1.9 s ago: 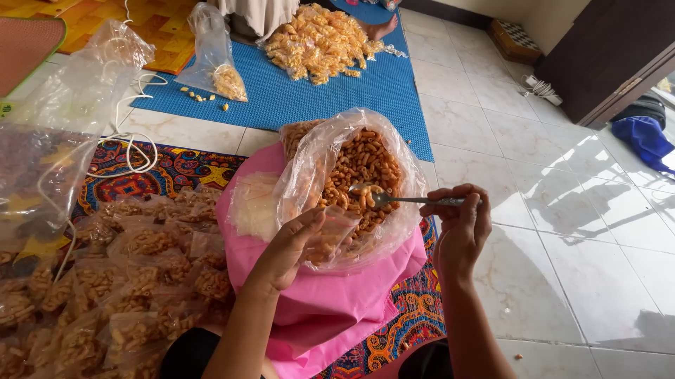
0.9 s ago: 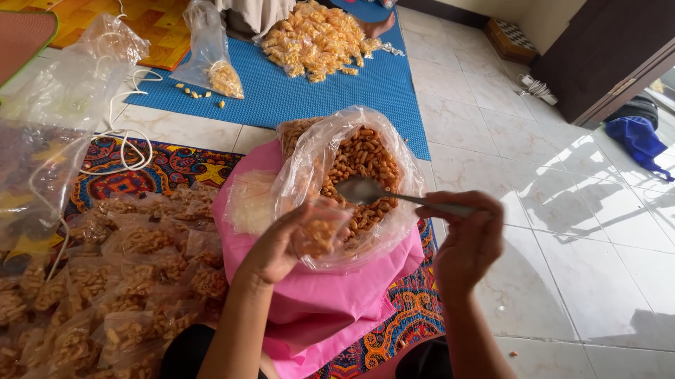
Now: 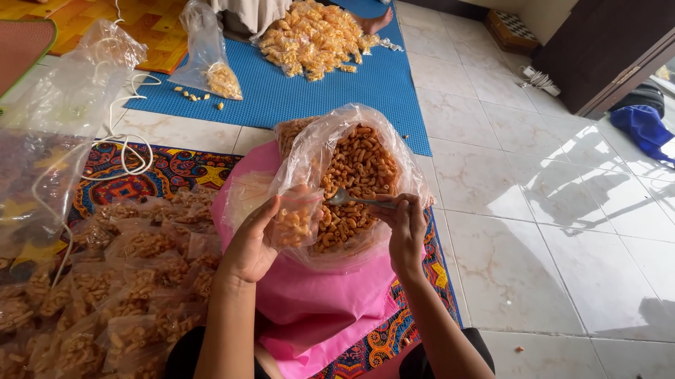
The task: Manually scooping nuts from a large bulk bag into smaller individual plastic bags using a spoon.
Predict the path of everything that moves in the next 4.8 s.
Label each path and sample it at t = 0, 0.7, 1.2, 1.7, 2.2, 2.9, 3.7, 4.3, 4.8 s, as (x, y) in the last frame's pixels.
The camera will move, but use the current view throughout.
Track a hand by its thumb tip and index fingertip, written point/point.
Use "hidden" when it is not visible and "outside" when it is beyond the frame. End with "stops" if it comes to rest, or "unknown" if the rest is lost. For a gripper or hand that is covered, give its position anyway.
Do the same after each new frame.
metal spoon: (364, 200) (383, 192) (370, 209) (385, 186) (366, 201) (393, 192) (405, 195) (362, 203) (381, 201)
small clear zip bag of nuts: (295, 220) (315, 231) (324, 236) (317, 232) (286, 220) (320, 232) (296, 224) (286, 218) (307, 229)
left hand: (277, 192)/(301, 189) (308, 201)/(312, 218) (323, 211)/(335, 217) (314, 207)/(324, 216) (270, 196)/(287, 198) (308, 210)/(319, 220) (280, 192)/(310, 191) (264, 192)/(292, 188) (299, 210)/(317, 204)
right hand: (409, 202)/(395, 203) (443, 185)/(423, 183) (400, 194)/(382, 192) (459, 174)/(426, 172) (398, 205)/(383, 208) (466, 182)/(442, 179) (483, 193)/(455, 190) (390, 208)/(376, 207) (446, 200)/(429, 199)

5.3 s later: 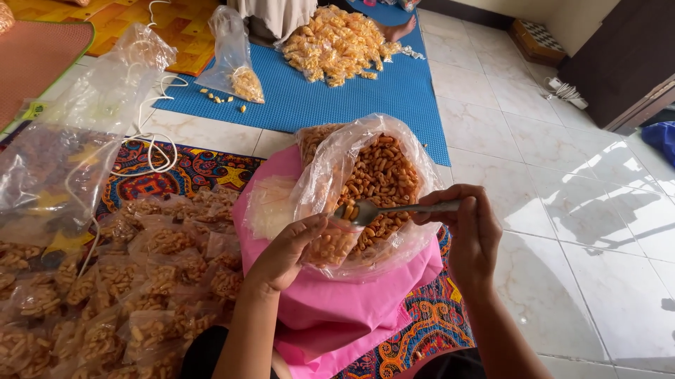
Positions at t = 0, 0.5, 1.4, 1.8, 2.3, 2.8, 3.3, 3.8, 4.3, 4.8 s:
metal spoon: (399, 208) (394, 216) (396, 227) (399, 230) (397, 216) (373, 203) (399, 202) (412, 211) (391, 228) (409, 224)
small clear zip bag of nuts: (333, 242) (341, 240) (345, 254) (344, 252) stops
left hand: (326, 218)/(341, 218) (328, 225)/(347, 220) (340, 231)/(352, 236) (341, 229)/(355, 230) (330, 227)/(347, 226) (330, 227)/(348, 227) (331, 226)/(347, 228) (333, 220)/(349, 228) (326, 225)/(346, 228) (331, 233)/(345, 230)
right hand: (473, 196)/(445, 197) (464, 224)/(444, 221) (480, 208)/(450, 215) (478, 230)/(444, 233) (438, 205)/(424, 213) (387, 215)/(385, 218) (461, 211)/(444, 208) (495, 207)/(469, 203) (450, 245)/(435, 237) (486, 234)/(469, 228)

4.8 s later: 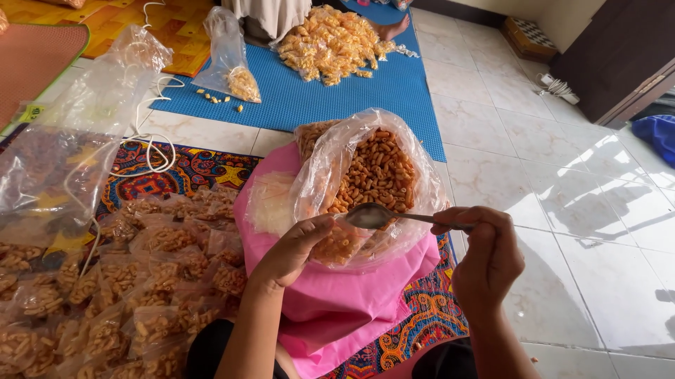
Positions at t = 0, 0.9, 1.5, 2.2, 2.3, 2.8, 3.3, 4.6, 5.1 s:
metal spoon: (406, 216) (398, 229) (382, 219) (415, 202) (408, 204) (392, 210) (402, 210) (388, 231) (394, 222)
small clear zip bag of nuts: (340, 241) (311, 234) (307, 229) (335, 242) (335, 242) (338, 243) (343, 240) (338, 247) (311, 227)
left hand: (329, 228)/(343, 225) (304, 202)/(323, 213) (293, 206)/(311, 215) (333, 206)/(340, 232) (333, 210)/(340, 231) (330, 214)/(341, 228) (344, 245)/(347, 239) (343, 240)/(354, 234) (290, 198)/(307, 221)
right hand: (480, 224)/(464, 218) (453, 198)/(432, 213) (424, 210)/(403, 216) (492, 195)/(465, 192) (481, 193)/(455, 193) (462, 213)/(430, 201) (482, 225)/(464, 214) (449, 249)/(431, 244) (445, 206)/(421, 217)

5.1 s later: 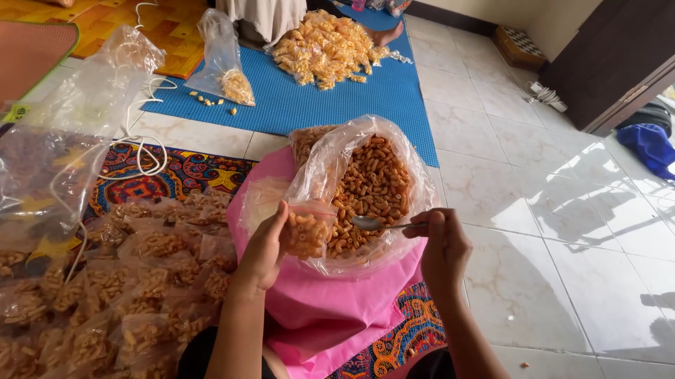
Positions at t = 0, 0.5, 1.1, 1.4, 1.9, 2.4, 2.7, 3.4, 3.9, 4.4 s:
metal spoon: (390, 225) (379, 221) (399, 208) (392, 209) (394, 214) (392, 222) (427, 237) (392, 251) (403, 263) (427, 274)
small clear zip bag of nuts: (307, 231) (303, 232) (318, 240) (327, 243) (331, 241) (331, 246) (332, 246) (342, 257) (355, 259) (368, 271)
left hand: (286, 201)/(302, 224) (288, 202)/(296, 230) (307, 212)/(322, 230) (318, 213)/(330, 234) (316, 219)/(336, 233) (321, 227)/(346, 233) (332, 235)/(343, 241) (351, 244)/(361, 240) (365, 259)/(366, 253) (365, 270)/(365, 264)
right hand: (441, 210)/(417, 220) (428, 221)/(409, 220) (473, 211)/(450, 211) (470, 212)/(441, 207) (470, 236)/(450, 228) (461, 249)/(444, 236) (511, 247)/(481, 239) (370, 252)/(370, 247) (376, 261)/(375, 256) (402, 275)/(401, 272)

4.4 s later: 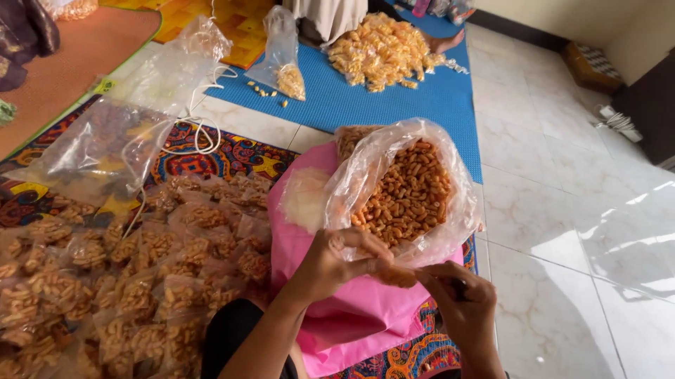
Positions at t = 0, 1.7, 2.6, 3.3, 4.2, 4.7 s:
metal spoon: (448, 282) (472, 220) (407, 177) (424, 191) (409, 212) (431, 278)
small clear zip bag of nuts: (390, 274) (186, 301) hidden hidden hidden hidden
small clear empty zip bag: hidden (319, 202) (303, 195) (299, 185) (267, 185) (369, 278)
left hand: (385, 267)/(386, 261) (176, 295)/(163, 284) (286, 202)/(280, 201) (285, 199)/(282, 198) (255, 192)/(258, 191) (360, 281)/(359, 268)
right hand: (422, 280)/(421, 276) (494, 219)/(479, 208) (403, 205)/(397, 198) (421, 215)/(418, 209) (419, 252)/(411, 238) (409, 281)/(406, 274)

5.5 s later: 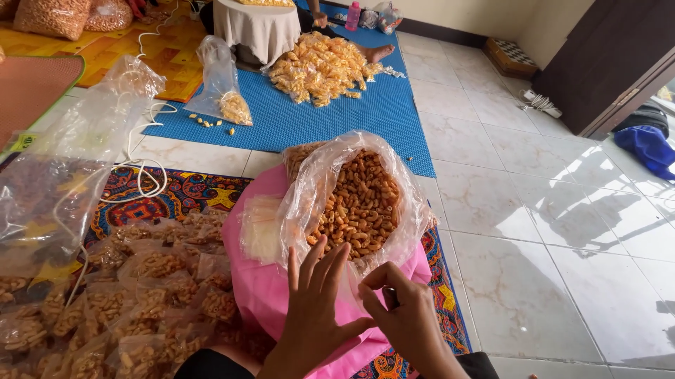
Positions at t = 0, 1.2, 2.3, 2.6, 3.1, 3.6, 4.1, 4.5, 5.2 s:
metal spoon: (389, 295) hidden (383, 235) (387, 235) (365, 230) (359, 226) (387, 221) (381, 218) (391, 219)
small clear empty zip bag: (353, 286) (338, 327) (312, 279) (298, 267) (292, 266) (300, 260) (318, 251) (330, 249) (313, 245)
left hand: (383, 325)/(346, 248) (346, 340)/(362, 305) (302, 282)/(323, 258) (295, 266)/(310, 242) (285, 261)/(306, 238) (302, 261)/(308, 237) (340, 257)/(325, 220) (348, 251)/(331, 216) (329, 255)/(320, 221)
right hand: (367, 296)/(370, 295) (364, 338)/(366, 333) (396, 225)/(382, 220) (417, 219)/(407, 222) (395, 233)/(388, 230) (395, 228)/(377, 231) (447, 215)/(428, 219) (421, 185)/(398, 199) (443, 209)/(417, 210)

